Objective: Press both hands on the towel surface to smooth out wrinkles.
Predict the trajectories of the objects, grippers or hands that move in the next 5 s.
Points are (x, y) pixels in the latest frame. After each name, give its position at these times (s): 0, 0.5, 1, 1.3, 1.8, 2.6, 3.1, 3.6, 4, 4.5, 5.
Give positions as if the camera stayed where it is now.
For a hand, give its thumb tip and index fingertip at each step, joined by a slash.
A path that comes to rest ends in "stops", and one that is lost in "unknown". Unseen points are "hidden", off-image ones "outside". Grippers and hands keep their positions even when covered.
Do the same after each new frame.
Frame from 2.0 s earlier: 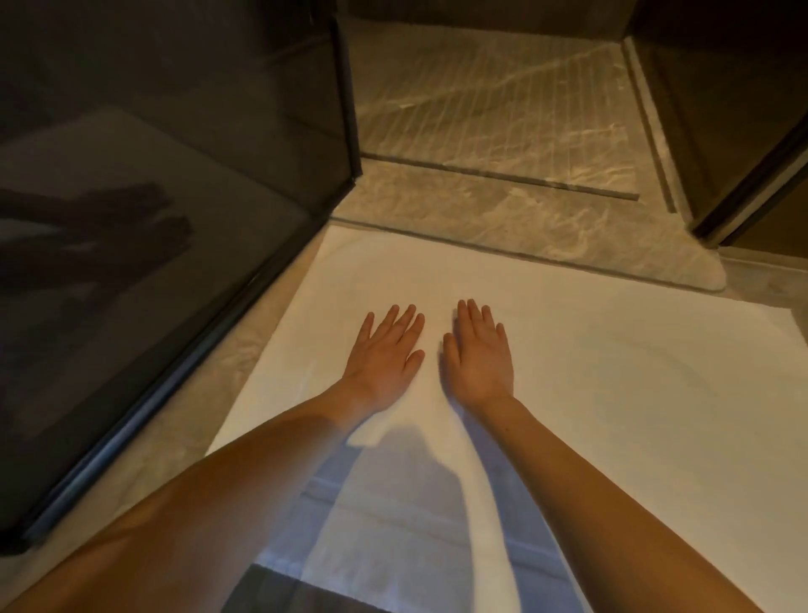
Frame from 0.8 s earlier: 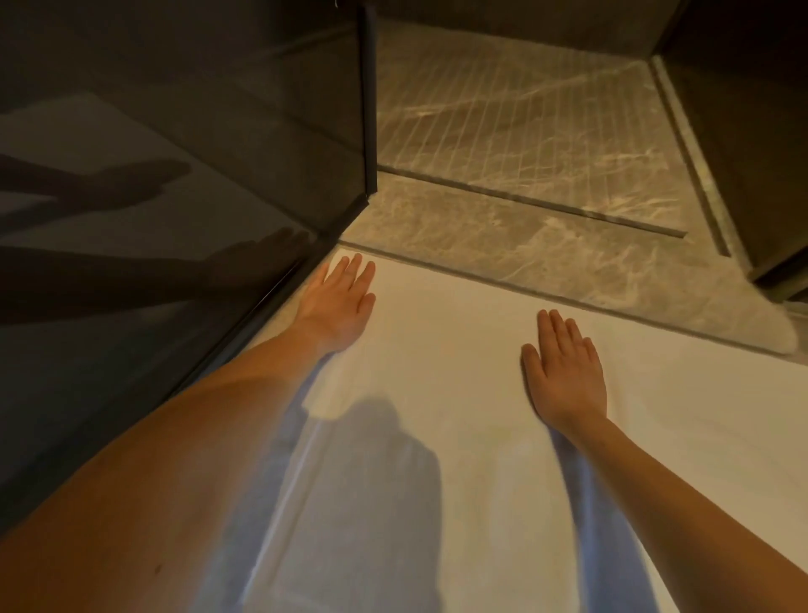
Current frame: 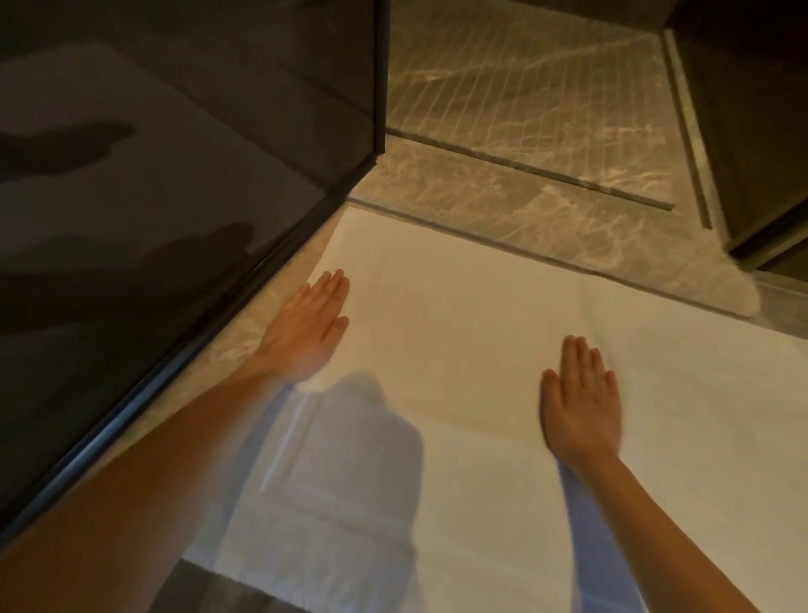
left hand: (344, 316)/(344, 280) (384, 409)/(393, 369) (337, 398)/(337, 349) (374, 512)/(383, 454) (303, 481)/(304, 420) (500, 529)/(506, 470) (570, 490)/(570, 436) (549, 450)/(550, 400) (565, 367)/(572, 326) (561, 364)/(566, 326) (558, 344)/(557, 305)
right hand: (554, 376)/(576, 344) (399, 394)/(419, 353) (539, 446)/(562, 405) (396, 471)/(417, 421) (529, 525)/(561, 477) (734, 604)/(766, 564) (588, 482)/(608, 440) (767, 522)/(784, 490) (590, 381)/(604, 346) (739, 426)/(756, 398) (698, 388)/(714, 362)

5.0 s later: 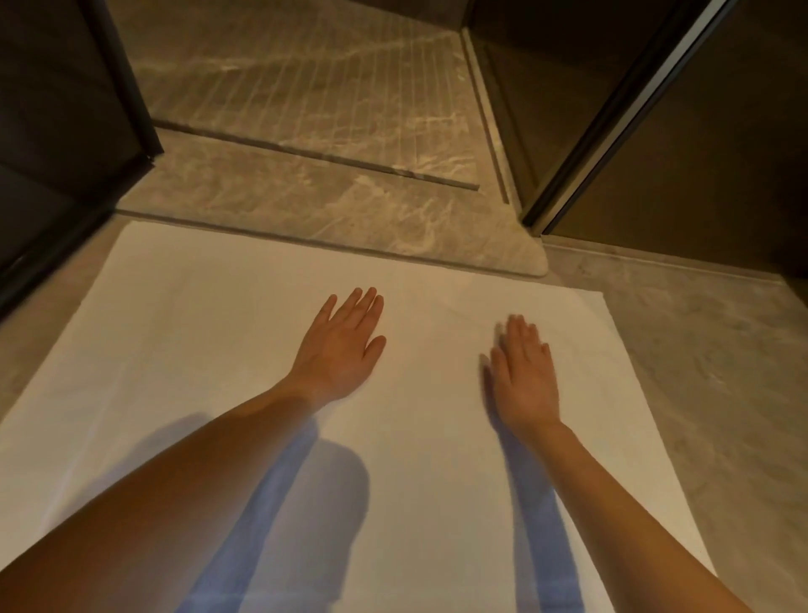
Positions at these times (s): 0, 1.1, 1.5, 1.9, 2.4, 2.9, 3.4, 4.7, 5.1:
left hand: (379, 335)/(377, 296) (391, 330)/(386, 293) (481, 400)/(479, 359) (480, 398)/(475, 360) (484, 398)/(485, 356) (481, 400)/(479, 359) (515, 498)/(511, 444) (341, 459)/(354, 406) (314, 394)/(315, 346)
right hand: (502, 349)/(514, 322) (508, 365)/(515, 332) (573, 400)/(584, 367) (506, 331)/(506, 300) (582, 320)/(595, 298) (597, 409)/(611, 380) (564, 517)/(576, 469) (422, 427)/(436, 382) (431, 397)/(436, 356)

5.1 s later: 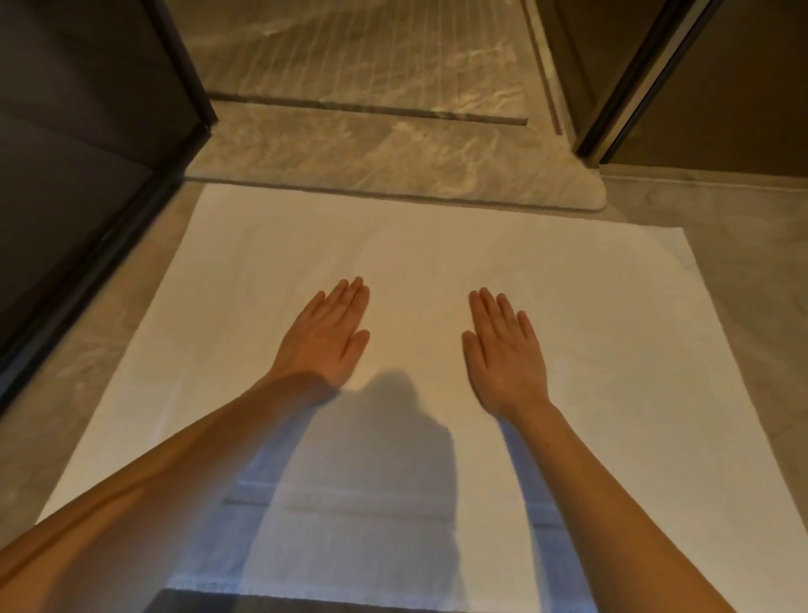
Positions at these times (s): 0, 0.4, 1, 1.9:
left hand: (360, 329)/(360, 288) (389, 281)/(390, 246) (405, 404)/(414, 359) (362, 451)/(369, 394)
right hand: (473, 333)/(478, 295) (463, 282)/(474, 250) (423, 379)/(434, 337) (465, 433)/(478, 383)

